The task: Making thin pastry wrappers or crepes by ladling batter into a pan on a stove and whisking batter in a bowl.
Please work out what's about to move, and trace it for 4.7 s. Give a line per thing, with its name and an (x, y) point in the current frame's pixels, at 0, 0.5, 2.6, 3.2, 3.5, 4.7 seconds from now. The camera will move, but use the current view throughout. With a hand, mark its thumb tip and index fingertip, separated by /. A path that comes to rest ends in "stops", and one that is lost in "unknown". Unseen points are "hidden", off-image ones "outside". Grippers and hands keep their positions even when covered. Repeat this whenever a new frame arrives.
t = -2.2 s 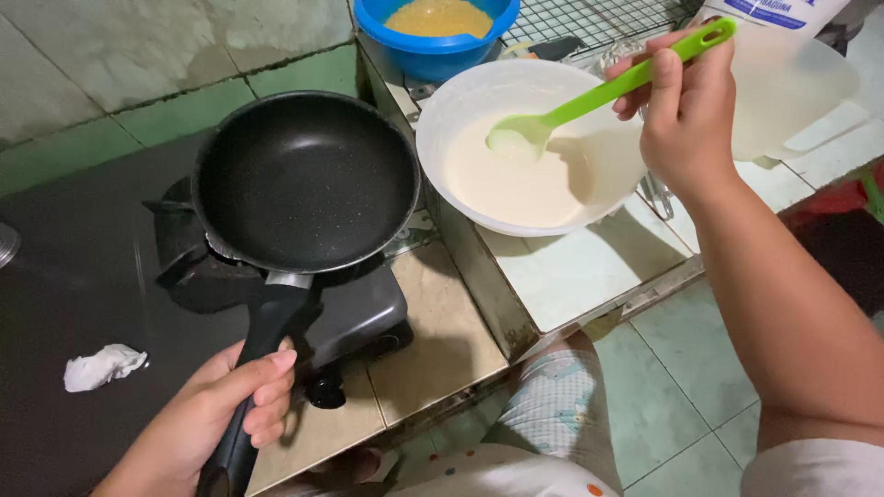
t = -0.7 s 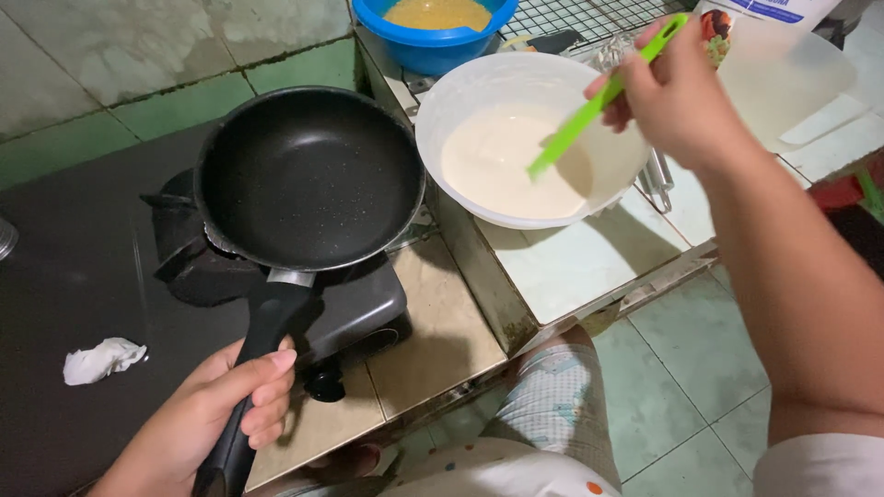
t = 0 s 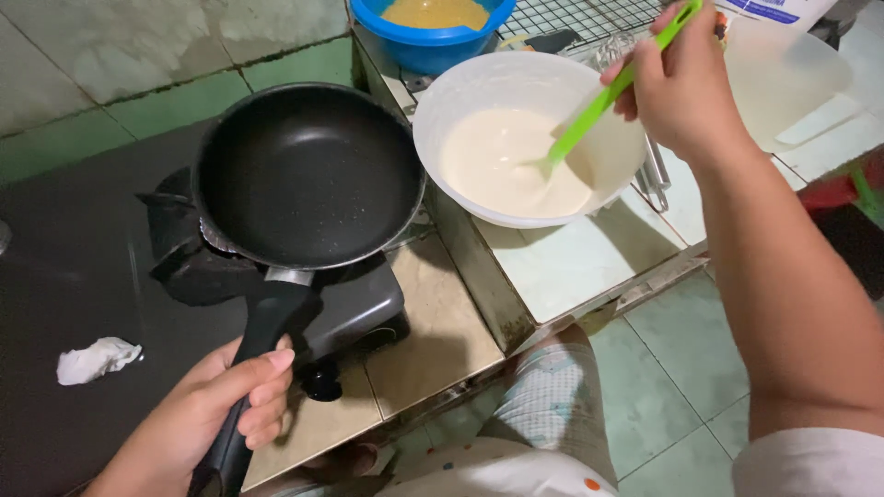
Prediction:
black frying pan: (308, 179) (298, 182) (304, 196) (246, 181) (200, 152) (205, 173)
green plastic ladle: (605, 99) (606, 53) hidden (236, 83) (221, 53) (299, 99)
left hand: (283, 351)/(277, 370) (283, 346)/(254, 389) (283, 367)/(286, 372) (252, 371)/(259, 378) (253, 378)/(245, 387) (213, 301)/(195, 332)
right hand: (648, 38)/(663, 33) (707, 21)/(716, 6) unknown

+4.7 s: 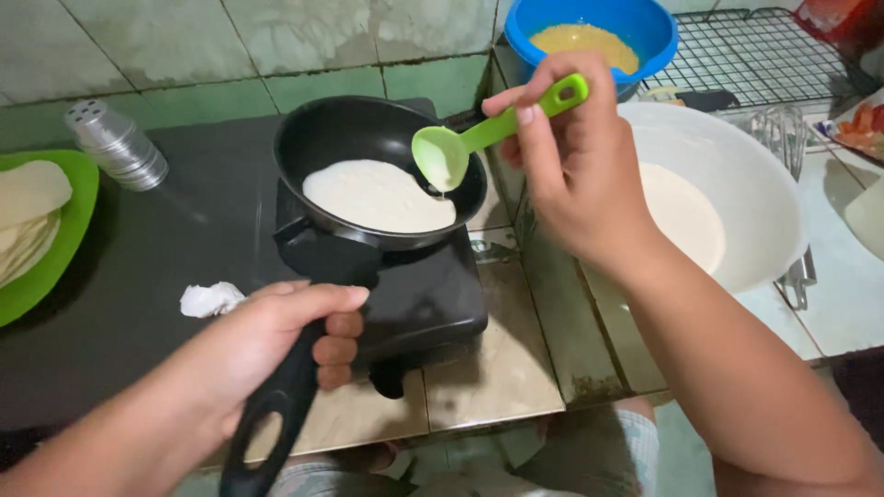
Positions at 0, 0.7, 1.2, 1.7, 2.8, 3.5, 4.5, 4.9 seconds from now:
black frying pan: (380, 177) (378, 167) (382, 170) (383, 158) (332, 68) (369, 168) (365, 191) (366, 189)
green plastic ladle: (490, 131) (452, 98) (434, 94) (414, 83) outside (478, 121) (397, 133) (373, 137)
left hand: (355, 293)/(335, 317) (420, 271)/(409, 307) (440, 273)/(438, 313) (445, 273)/(439, 316) (412, 300)/(406, 302) (259, 305)/(209, 359) (258, 353)/(275, 358) (258, 370)/(288, 369)
right hand: (526, 107)/(541, 88) (476, 109)/(467, 83) (461, 115)/(440, 79) (447, 110)/(423, 74) (523, 7)/outside (509, 121)/(503, 102) (428, 160)/(412, 139) (403, 165)/(387, 145)

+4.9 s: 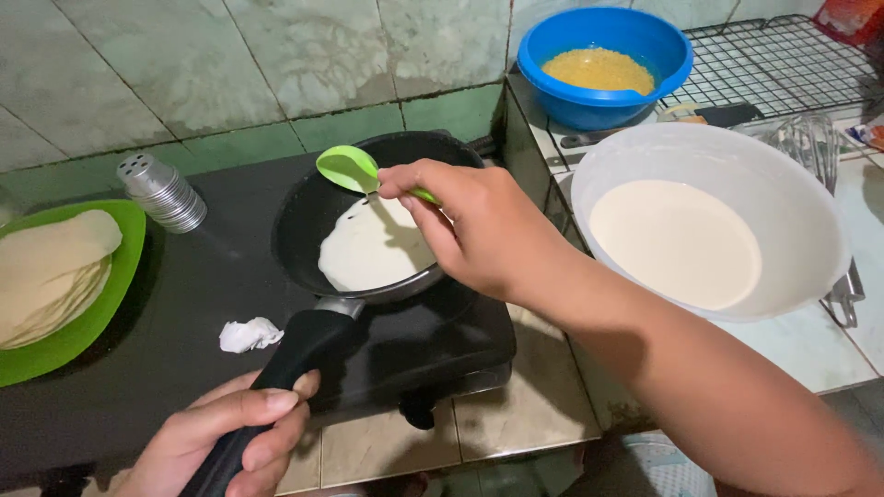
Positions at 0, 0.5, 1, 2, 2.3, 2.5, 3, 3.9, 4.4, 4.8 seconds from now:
black frying pan: (376, 221) (363, 223) (344, 219) (325, 175) (342, 199) (358, 203) (357, 208) (370, 206) (376, 201) (366, 212)
green plastic ladle: (376, 178) (346, 185) (320, 182) (275, 144) (310, 162) (331, 183) (337, 188) (353, 189) (434, 142) (695, 177)
left hand: (279, 398)/(307, 396) (282, 425)/(310, 411) (292, 433)/(322, 413) (382, 434)/(378, 421) (351, 448)/(346, 437) (340, 454)/(350, 426) (336, 450)/(348, 425) (340, 439)/(352, 421) (346, 409)/(360, 393) (376, 361)/(377, 360)
right hand: (405, 202)/(389, 185) (380, 210)/(361, 192) (357, 209)/(336, 184) (374, 175)/(356, 158) (402, 196)/(378, 181) (410, 212)/(386, 202) (418, 218)/(392, 207) (427, 219)/(397, 205) (506, 159)/(500, 147) (859, 234)/(841, 212)

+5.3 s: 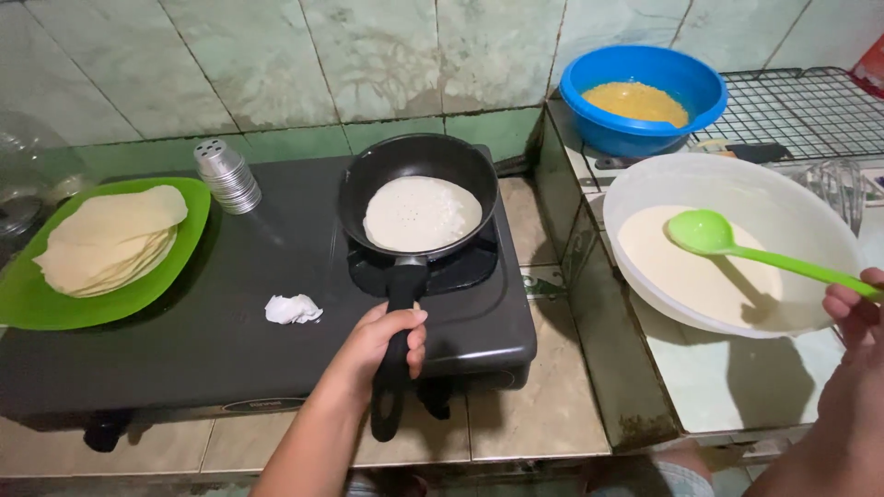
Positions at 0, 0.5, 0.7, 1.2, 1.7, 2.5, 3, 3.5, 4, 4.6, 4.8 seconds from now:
green plastic ladle: (773, 260) (759, 262) (753, 264) (820, 286) (820, 245) (822, 235) (864, 278) (863, 202) outside (687, 237) (637, 230)
left hand: (420, 311)/(415, 319) (420, 305)/(418, 311) (418, 304)/(418, 312) (392, 315)/(438, 327) (532, 347)/(544, 349) (611, 221)/(611, 174) (615, 232)/(610, 185) (615, 234)/(609, 186) (616, 238)/(612, 189) (677, 257)/(681, 230) (640, 237)/(644, 226)

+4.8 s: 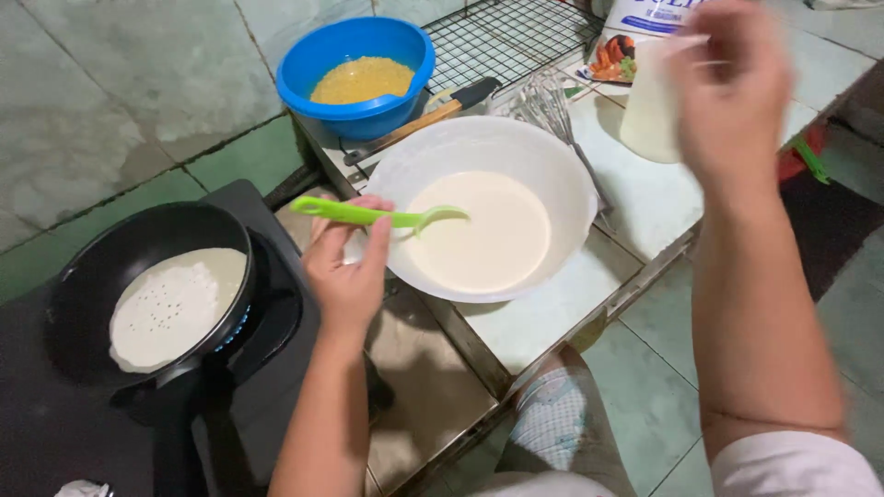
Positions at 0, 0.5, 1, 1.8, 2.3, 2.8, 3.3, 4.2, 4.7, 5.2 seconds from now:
green plastic ladle: (384, 218) (378, 227) (380, 227) (381, 225) (380, 216) (388, 172) (384, 185) stops
translucent plastic measuring jug: (658, 105) (678, 108) (669, 120) (620, 129) (657, 128) (645, 124) stops
metal wire whisk: (566, 138) (566, 138) (566, 138) (566, 138) (566, 138) (566, 138) (561, 133) (460, 211) (473, 193) (483, 182)
left hand: (391, 222)/(388, 210) (375, 233)/(359, 220) (379, 231)/(367, 220) (380, 228)/(368, 217) (379, 222)/(368, 212) (391, 172)/(377, 158) (381, 190)/(361, 172) (384, 189)/(372, 175) (385, 189)/(375, 175) (378, 188)/(364, 178)
right hand: (675, 62)/(687, 40) (760, 78)/(750, 99) (768, 44)/(767, 48) (688, 48)/(700, 50) (755, 49)/(744, 54) (742, 97)/(756, 104) (569, 196)/(591, 176) (639, 178)/(632, 135) (591, 38)/(614, 79) (567, 24)/(586, 58)

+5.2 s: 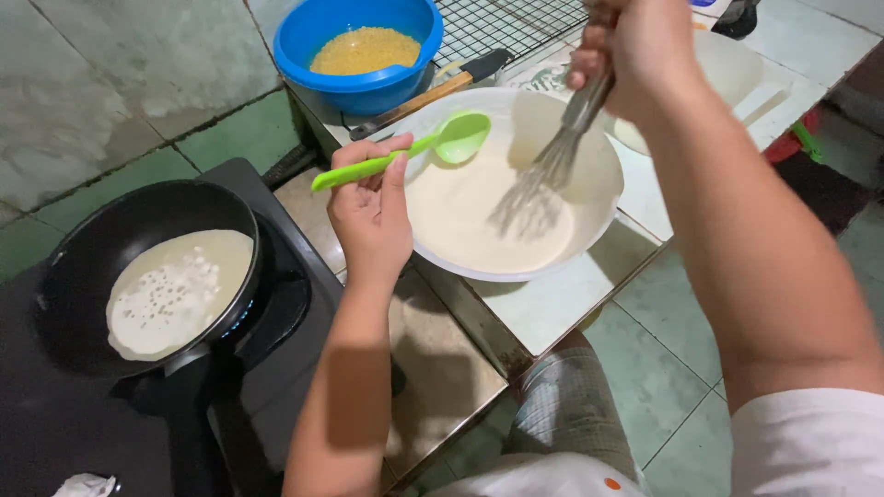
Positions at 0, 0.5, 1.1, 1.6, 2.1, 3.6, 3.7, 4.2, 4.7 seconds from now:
green plastic ladle: (406, 152) (406, 156) (400, 153) (399, 156) (397, 154) (400, 162) (403, 171) stops
metal wire whisk: (566, 135) (579, 124) (533, 122) (541, 142) (559, 136) (563, 131) (583, 144) (603, 124) (593, 120)
left hand: (400, 161)/(386, 150) (400, 160)/(387, 149) (395, 159)/(379, 148) (392, 160)/(378, 148) (391, 160)/(377, 150) (399, 164)/(389, 155) (402, 169)/(391, 166) (404, 170)/(393, 172) (406, 174)/(398, 173)
right hand: outside/(620, 24) outside/(628, 13) outside/(603, 35) outside/(618, 43) outside/(632, 34) (605, 0)/(614, 35) (592, 15)/(614, 45) (603, 1)/(621, 29) outside/(629, 20)

